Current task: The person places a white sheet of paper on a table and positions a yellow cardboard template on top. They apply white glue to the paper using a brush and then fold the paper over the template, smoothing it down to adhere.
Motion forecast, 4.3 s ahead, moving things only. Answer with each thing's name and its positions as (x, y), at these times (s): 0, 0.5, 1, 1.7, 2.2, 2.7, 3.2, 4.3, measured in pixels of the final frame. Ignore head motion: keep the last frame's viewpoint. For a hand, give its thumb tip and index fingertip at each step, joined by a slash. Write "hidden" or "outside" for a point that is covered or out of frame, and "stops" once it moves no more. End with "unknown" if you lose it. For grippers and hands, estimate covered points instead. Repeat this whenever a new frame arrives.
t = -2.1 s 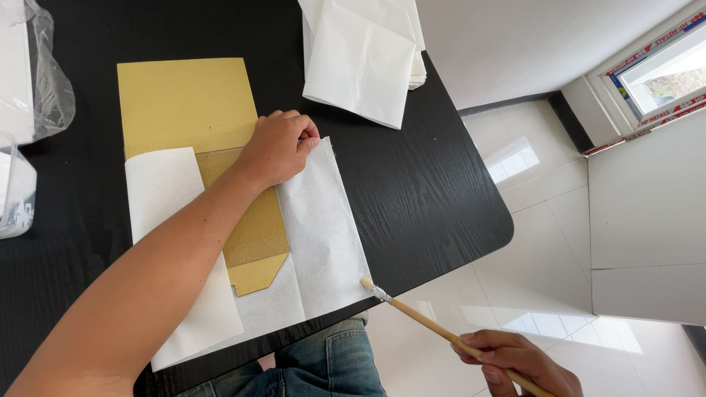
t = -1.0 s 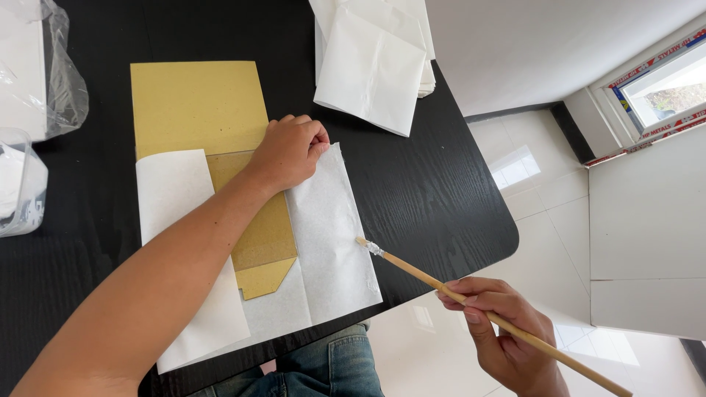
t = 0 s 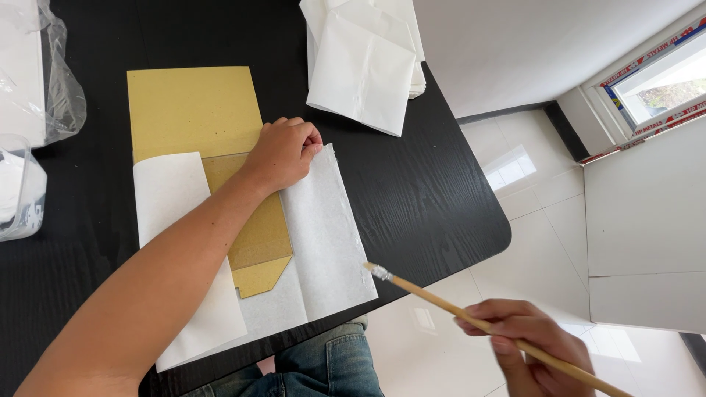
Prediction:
wooden glue brush: (502, 335) (512, 359) (533, 360) (506, 345) (473, 287) (517, 319) (219, 128) (25, 119)
left hand: (316, 145)/(317, 151) (315, 144)/(317, 151) (316, 145)/(317, 151) (317, 145)/(318, 151) (317, 145)/(318, 151) (317, 143)/(318, 150) (298, 123)/(300, 120) (303, 154)/(321, 140)
right hand: (498, 336)/(492, 337) (515, 364)/(505, 360) outside/(554, 392) (518, 355)/(509, 350) (451, 282)/(448, 277) (537, 336)/(533, 329) (209, 109)/(219, 114) (364, 122)/(356, 137)

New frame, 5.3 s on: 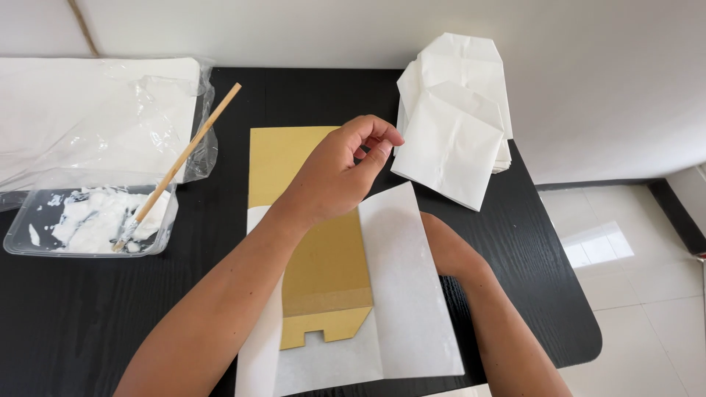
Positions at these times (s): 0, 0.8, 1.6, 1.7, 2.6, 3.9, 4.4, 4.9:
left hand: (383, 150)/(399, 147) (269, 286)/(266, 237) (334, 306)/(332, 250) (335, 306)/(332, 250) (326, 305)/(329, 252) (302, 299)/(295, 234) (304, 286)/(296, 233) (309, 293)/(299, 225)
right hand: (386, 253)/(380, 224) (380, 258)/(372, 216) (417, 207)/(393, 219) (412, 197)/(390, 208) (393, 247)/(408, 207) (373, 267)/(372, 222) (347, 266)/(337, 241) (319, 257)/(307, 221)

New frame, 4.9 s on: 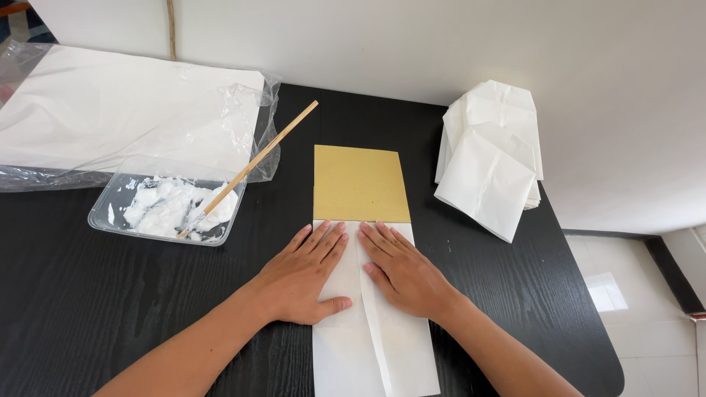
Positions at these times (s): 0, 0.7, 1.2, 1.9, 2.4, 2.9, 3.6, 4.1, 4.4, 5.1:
white paper sheet: (366, 302) (365, 302) (358, 284) (354, 285) (351, 274) (351, 270) (352, 276) (352, 276) (352, 279) (355, 274)
yellow cardboard template: (361, 213) (361, 213) (366, 212) (363, 213) (350, 198) (357, 194) (359, 201) (359, 201) (359, 201) (351, 197)
left hand: (352, 301)/(346, 236) (342, 274)/(341, 230) (339, 266)/(343, 226) (331, 252)/(344, 229) (328, 245)/(340, 221) (327, 244)/(339, 221) (324, 367)/(321, 280) outside/(311, 299) (339, 363)/(328, 284) (361, 341)/(343, 269)
right hand: (368, 267)/(359, 232) outside/(320, 337) outside/(304, 394) outside/(292, 302) outside/(269, 368) outside/(313, 334) (406, 371)/(402, 326) (381, 381)/(389, 323) (376, 363)/(370, 316) (388, 321)/(374, 285)

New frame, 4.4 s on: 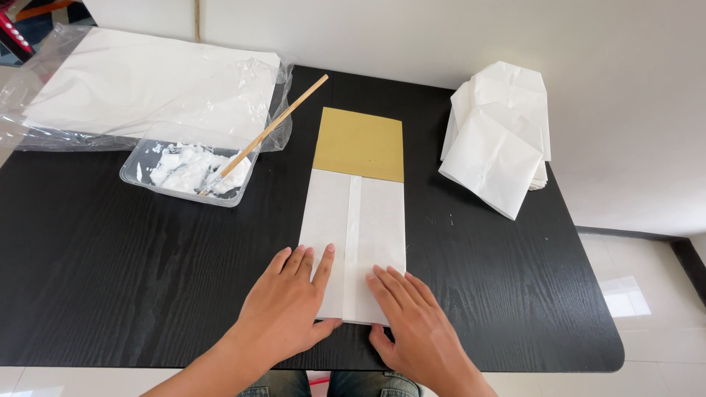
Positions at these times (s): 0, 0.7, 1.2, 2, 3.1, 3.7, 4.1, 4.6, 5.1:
white paper sheet: (353, 244) (356, 238) (353, 229) (353, 220) (352, 212) stops
yellow cardboard template: (359, 168) (353, 162) (352, 155) (353, 146) (355, 141) stops
left hand: (339, 324)/(331, 249) (359, 298)/(345, 233) (342, 247)/(353, 194) (347, 222)/(348, 235) (326, 212)/(324, 196) (331, 215)/(336, 214) (332, 212)/(345, 211) (326, 218)/(350, 202) (326, 218)/(352, 201)
right hand: (373, 321)/(369, 277) (387, 287)/(375, 251) (378, 245)/(381, 215) (383, 237)/(371, 224) (383, 221)/(381, 208) (376, 218)/(379, 207) (375, 218)/(367, 208) (363, 219)/(358, 200) (360, 212)/(356, 193)

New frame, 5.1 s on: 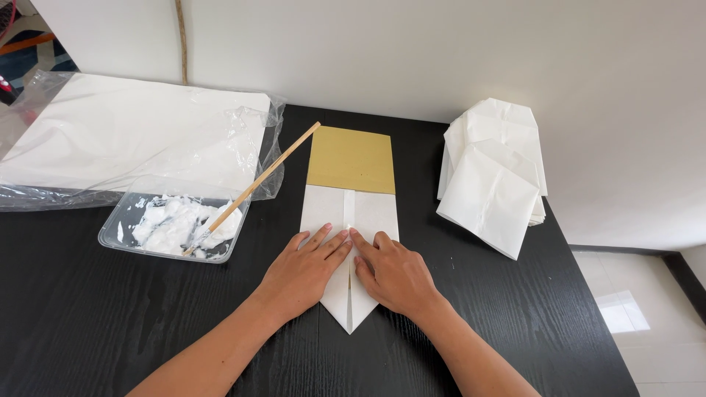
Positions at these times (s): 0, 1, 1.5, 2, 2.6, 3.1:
left hand: (323, 264)/(350, 245) (342, 261)/(358, 237) (325, 262)/(351, 231) (322, 255)/(338, 222) (348, 223)/(343, 223) (347, 226)/(346, 222)
right hand: (360, 259)/(354, 237) (356, 258)/(362, 234) (356, 255)/(360, 233) (356, 255)/(360, 231) (354, 256)/(362, 231) (358, 253)/(369, 241)

